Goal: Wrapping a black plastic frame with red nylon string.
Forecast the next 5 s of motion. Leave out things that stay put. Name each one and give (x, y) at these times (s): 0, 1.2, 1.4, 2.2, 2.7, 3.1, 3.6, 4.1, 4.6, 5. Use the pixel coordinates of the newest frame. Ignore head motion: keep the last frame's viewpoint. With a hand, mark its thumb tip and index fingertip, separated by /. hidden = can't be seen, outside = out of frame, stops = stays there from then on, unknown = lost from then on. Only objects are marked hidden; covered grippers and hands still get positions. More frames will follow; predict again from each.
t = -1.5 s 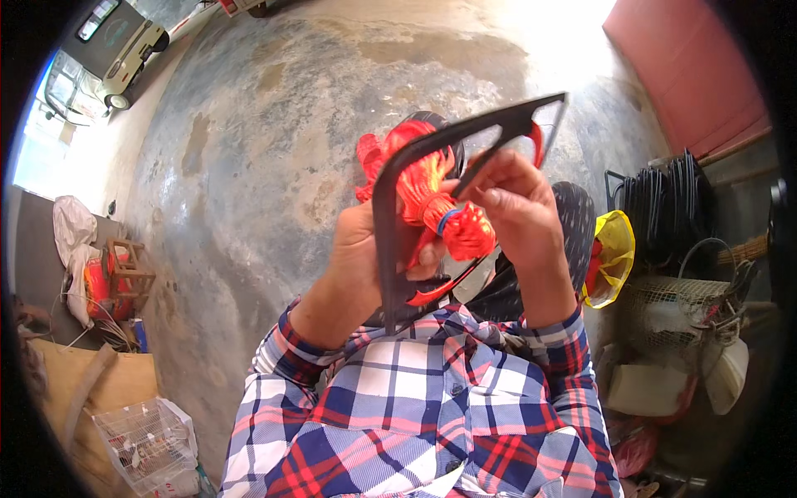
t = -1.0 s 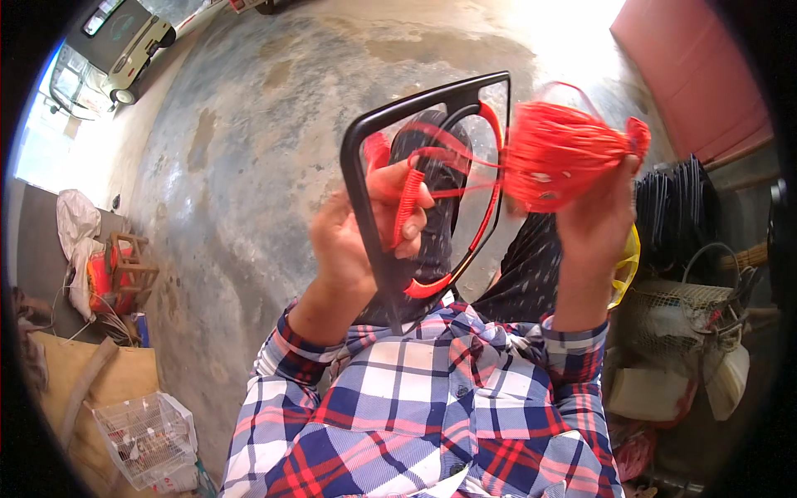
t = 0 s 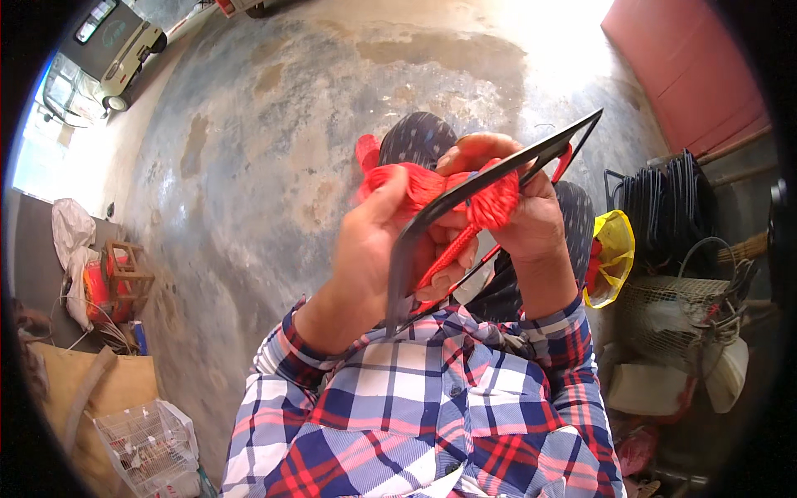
black plastic frame: (473, 205) (416, 195) (448, 192) (451, 197) (418, 196) (456, 191) (464, 195) (431, 194) (399, 194) (381, 192)
bundle of red nylon string: (436, 193) (474, 240) (457, 199) (415, 171) (493, 218) (455, 145) (430, 180) (527, 165) (604, 233) (509, 249)
left hand: (388, 170)/(472, 204) (371, 178)/(413, 188) (416, 186)/(439, 175) (415, 190)/(442, 183) (356, 173)/(392, 164) (429, 188)/(448, 174) (421, 197)/(455, 206) (394, 183)/(413, 154) (344, 185)/(357, 164) (318, 182)/(367, 183)
right hand: (506, 187)/(464, 136) (465, 227)/(479, 216) (450, 169)/(459, 161) (456, 205)/(462, 156) (506, 213)/(510, 184) (465, 141)/(461, 128) (477, 167)/(465, 137) (597, 153)/(561, 123) (647, 202)/(632, 193) (508, 244)/(519, 236)

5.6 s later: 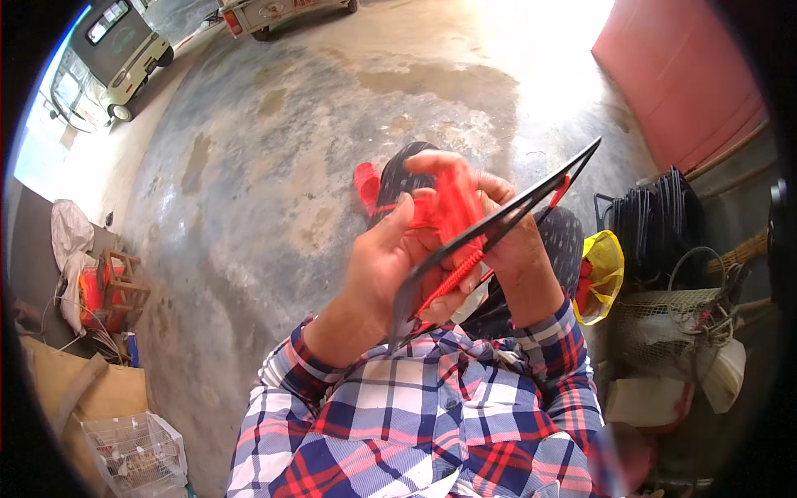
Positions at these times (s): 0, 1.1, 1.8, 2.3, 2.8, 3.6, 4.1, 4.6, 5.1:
black plastic frame: (479, 243) (384, 218) (472, 237) (427, 210) (385, 213) (425, 216) (431, 214) (407, 213) (388, 218)
bundle of red nylon string: (446, 209) (578, 248) (445, 219) (393, 197) (578, 227) (456, 221) (406, 194) (534, 198) (491, 248)
left hand: (398, 189)/(467, 211) (315, 202)/(352, 183) (405, 195)/(474, 217) (401, 200)/(407, 180) (323, 206)/(355, 178) (384, 211)/(422, 192) (397, 217)/(425, 200) (364, 210)/(389, 175) (347, 200)/(380, 204)
right hand: (475, 190)/(444, 191) (605, 211)/(586, 211) (467, 184)/(433, 181) (434, 249)/(442, 182) (621, 192)/(594, 189) (460, 181)/(460, 168) (453, 206)/(452, 161) (591, 193)/(578, 159) (484, 234)/(487, 232)

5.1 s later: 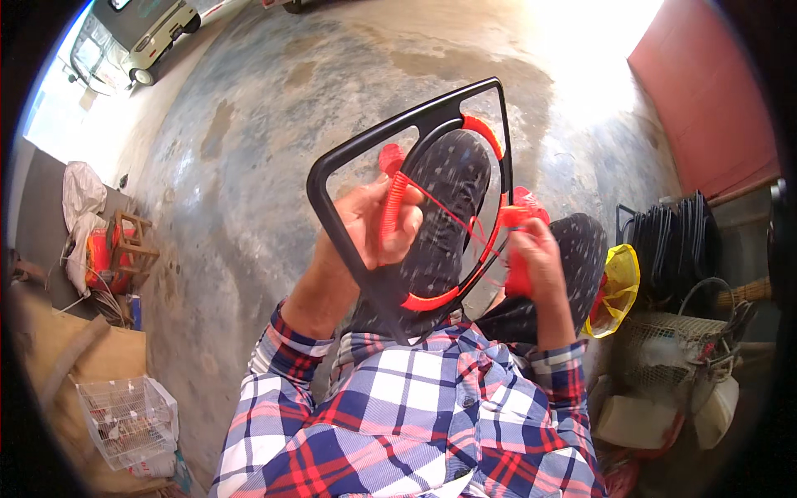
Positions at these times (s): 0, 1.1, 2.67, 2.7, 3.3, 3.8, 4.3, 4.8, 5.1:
black plastic frame: (423, 205) (476, 207) (452, 200) (457, 200) (462, 205) (444, 201) (525, 247) (481, 206) (461, 202)
bundle of red nylon string: (519, 249) (456, 189) (428, 189) (436, 186) (594, 190) (484, 256) (494, 254) (478, 185) (610, 224)
left hand: (381, 181)/(417, 189) (465, 209)/(472, 185) (422, 186)/(444, 171) (434, 185)/(452, 173) (415, 187)/(459, 162) (404, 175)/(443, 178) (437, 175)/(499, 191) (470, 207)/(478, 175) (432, 193)/(447, 165)
right hand: (514, 233)/(516, 231) (497, 229)/(507, 178) (469, 262)/(478, 188) (461, 268)/(474, 187) (673, 191)/(637, 144) (478, 244)/(491, 233) (516, 204)/(474, 207) (520, 222)/(527, 185) (660, 210)/(637, 182)

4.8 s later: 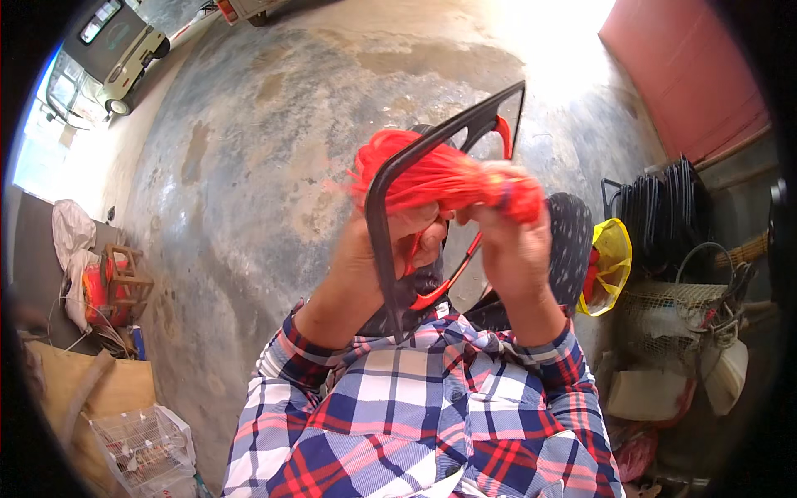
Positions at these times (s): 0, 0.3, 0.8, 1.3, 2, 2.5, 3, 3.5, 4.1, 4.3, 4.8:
black plastic frame: (443, 202) (423, 200) (417, 206) (424, 203) (461, 206) (516, 244) (429, 198) (409, 200) (395, 202) (393, 204) (484, 222)
bundle of red nylon string: (438, 181) (581, 202) (487, 233) (498, 239) (470, 236) (471, 282) (424, 188) (535, 193) (561, 258) (498, 267) (439, 158)
left hand: (430, 205)/(438, 171) (393, 195)/(407, 165) (383, 171)/(424, 187) (386, 167)/(414, 206) (426, 188)/(468, 225) (433, 192)/(488, 206) (417, 199)/(419, 178) (379, 203)/(386, 160) (350, 197)/(367, 166) (335, 180)/(387, 185) (397, 183)/(481, 217)
right hand: (484, 212)/(489, 174) (633, 181)/(604, 156) (496, 208)/(495, 200) (510, 213)/(505, 207) (469, 194)/(469, 196) (494, 231)/(467, 239) (439, 265)/(443, 202) (593, 193)/(587, 177) (590, 221)/(570, 216) (485, 253)/(490, 243) (466, 151)/(439, 142)

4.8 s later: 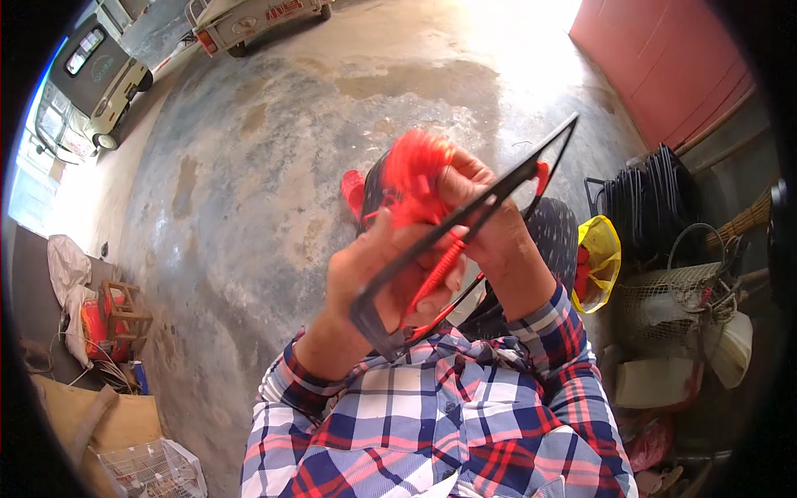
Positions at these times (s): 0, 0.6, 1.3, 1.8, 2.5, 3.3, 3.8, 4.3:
black plastic frame: (461, 237) (403, 216) (422, 212) (403, 217) (387, 220) (379, 223) (465, 246) (400, 223)
bundle of red nylon string: (415, 181) (359, 220) (370, 215) (374, 210) (535, 188) (446, 257) (430, 256) (387, 207)
left hand: (377, 208)/(458, 232) (326, 222)/(362, 199) (338, 212)/(374, 199) (351, 208)/(383, 198) (334, 208)/(373, 184) (338, 205)/(378, 195) (390, 201)/(460, 226) (387, 213)/(394, 202)
right hand: (439, 172)/(413, 165) (532, 437)/(463, 429) (560, 438)/(494, 482) (431, 249)/(436, 210) (596, 165)/(573, 129) (443, 266)/(456, 251) (437, 218)/(423, 230) (421, 279)/(422, 208)

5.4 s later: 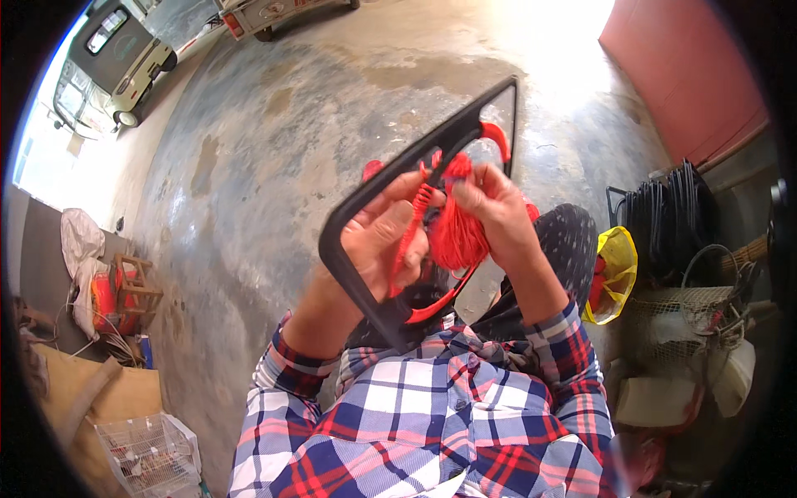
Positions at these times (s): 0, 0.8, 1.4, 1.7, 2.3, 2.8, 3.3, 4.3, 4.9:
black plastic frame: (426, 212) (431, 214) (392, 213) (395, 212) (495, 246) (486, 249) (431, 211) (462, 212) (442, 212)
bundle of red nylon string: (457, 222) (398, 202) (568, 229) (492, 267) (462, 254) (458, 251) (408, 196) (473, 207) (402, 199)
left hand: (398, 197)/(420, 170) (417, 220)/(425, 179) (339, 202)/(367, 177) (347, 188)/(389, 185) (430, 199)/(497, 222) (407, 215)/(478, 223) (420, 213)/(428, 188) (434, 199)/(458, 177) (412, 224)/(431, 192)
right hand: (454, 184)/(456, 180) (465, 226)/(472, 169) (597, 208)/(581, 194) (485, 248)/(498, 239) (474, 211)/(454, 233) (492, 216)/(448, 210) (442, 255)/(450, 194) (481, 162)/(476, 158) (470, 235)/(456, 189)

